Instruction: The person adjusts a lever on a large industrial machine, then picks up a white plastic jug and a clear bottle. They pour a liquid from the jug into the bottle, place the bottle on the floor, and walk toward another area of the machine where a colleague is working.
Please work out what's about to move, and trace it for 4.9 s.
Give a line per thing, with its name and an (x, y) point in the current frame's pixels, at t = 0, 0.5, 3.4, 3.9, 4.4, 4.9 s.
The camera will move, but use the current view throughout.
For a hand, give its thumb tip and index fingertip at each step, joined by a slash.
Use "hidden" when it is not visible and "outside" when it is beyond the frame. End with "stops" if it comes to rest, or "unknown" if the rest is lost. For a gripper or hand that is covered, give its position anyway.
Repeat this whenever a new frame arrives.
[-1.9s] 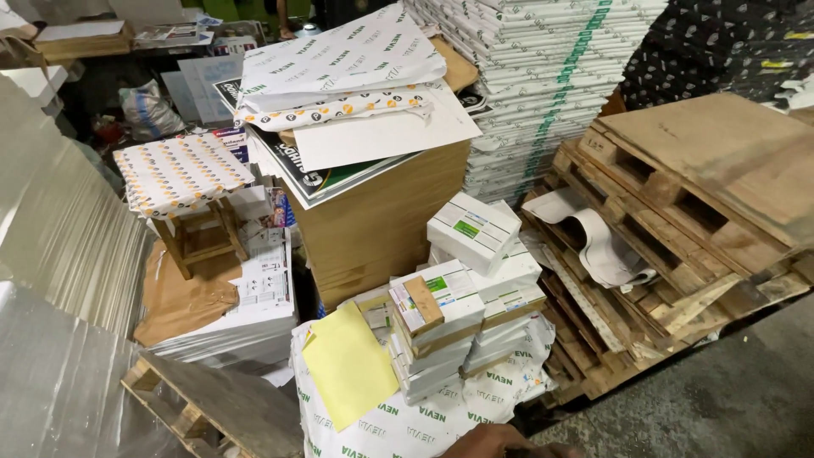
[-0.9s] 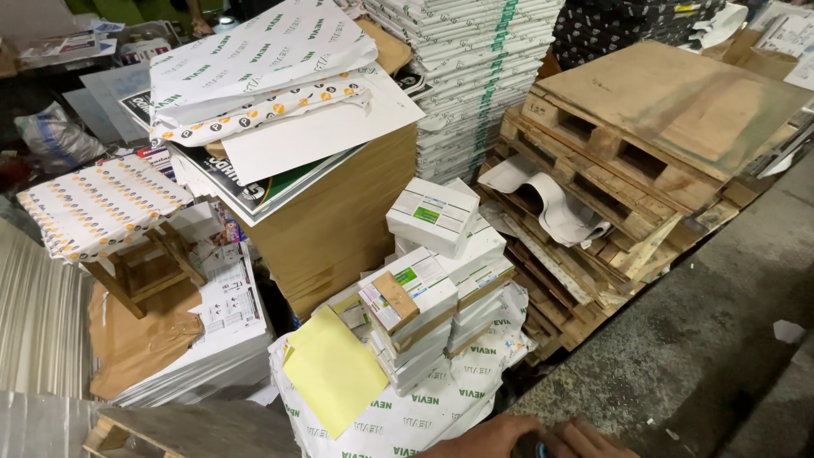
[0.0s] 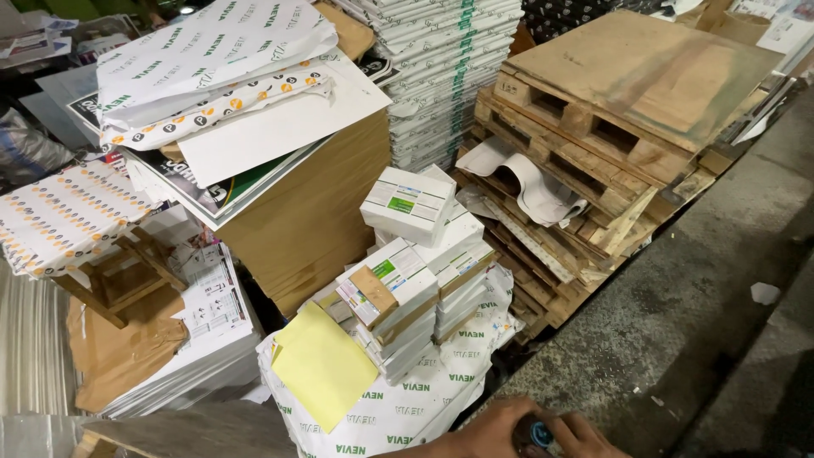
clear plastic bottle with blue cap: (534, 439) (544, 455) hidden hidden hidden hidden
left hand: (539, 454)/(540, 422) outside/(551, 419) unknown
right hand: (537, 448)/(537, 413) outside/(561, 447) outside unknown

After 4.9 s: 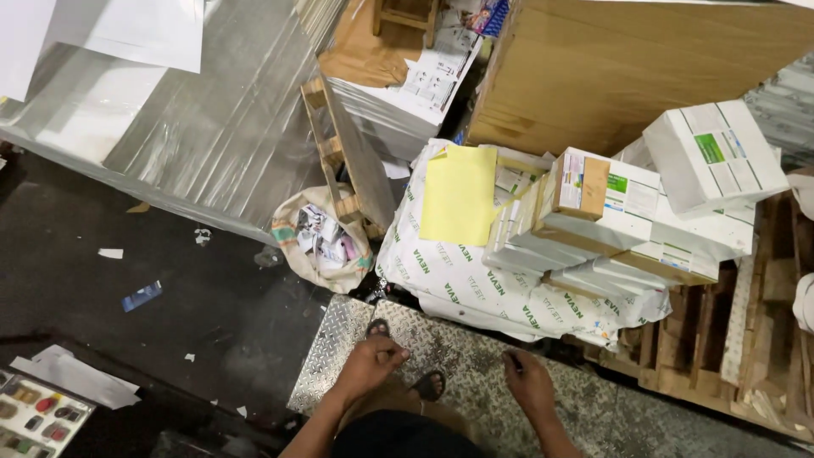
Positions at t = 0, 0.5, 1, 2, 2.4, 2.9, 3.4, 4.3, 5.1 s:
left hand: (406, 355)/(401, 356) (396, 370)/(394, 362) (370, 366)/(364, 361) (366, 324)/(371, 323) (335, 356)/(326, 351) unknown
right hand: (504, 357)/(506, 351) (516, 363)/(520, 346) (476, 329)/(477, 305) (495, 364)/(507, 349) (486, 454)/(515, 450) outside outside outside outside

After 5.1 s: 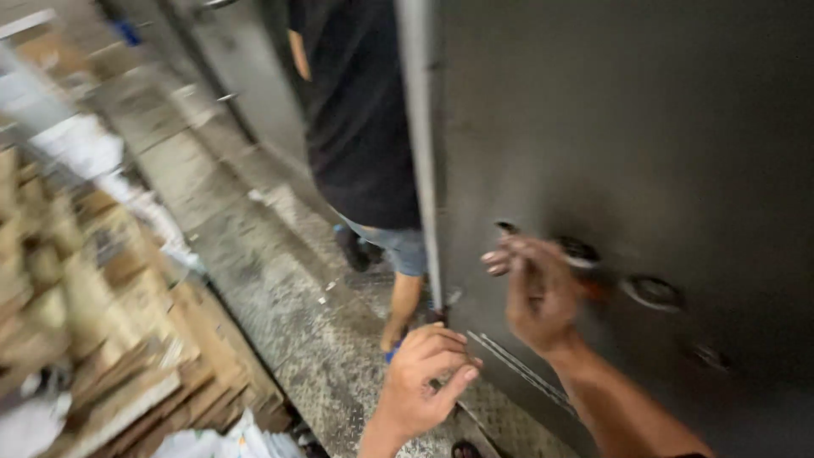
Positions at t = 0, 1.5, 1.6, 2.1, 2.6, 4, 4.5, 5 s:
right hand: (516, 261)/(511, 245) (697, 360)/(705, 347) (669, 370)/(669, 354) (597, 342)/(601, 331) (478, 277)/(484, 266) (459, 238)/(463, 221) (457, 234)/(461, 219) (454, 229)/(457, 214)

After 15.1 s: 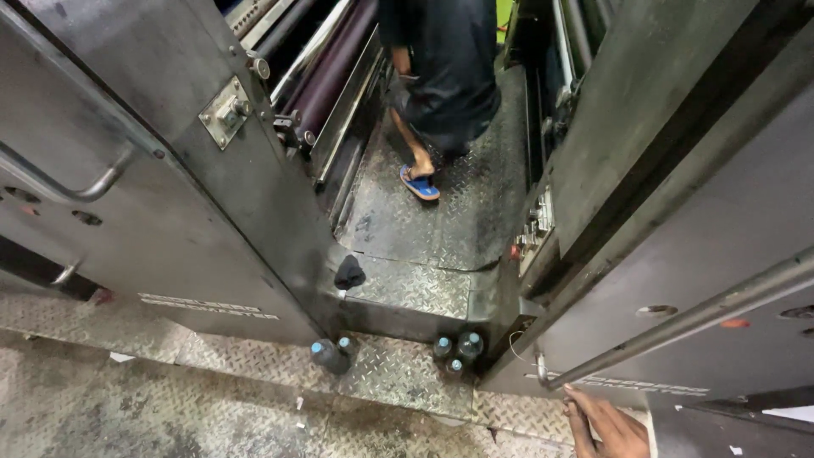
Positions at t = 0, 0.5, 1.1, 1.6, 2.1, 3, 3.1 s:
right hand: (572, 407)/(572, 386) (567, 407)/(571, 395) (573, 400)/(570, 386) (587, 392)/(575, 381) unknown

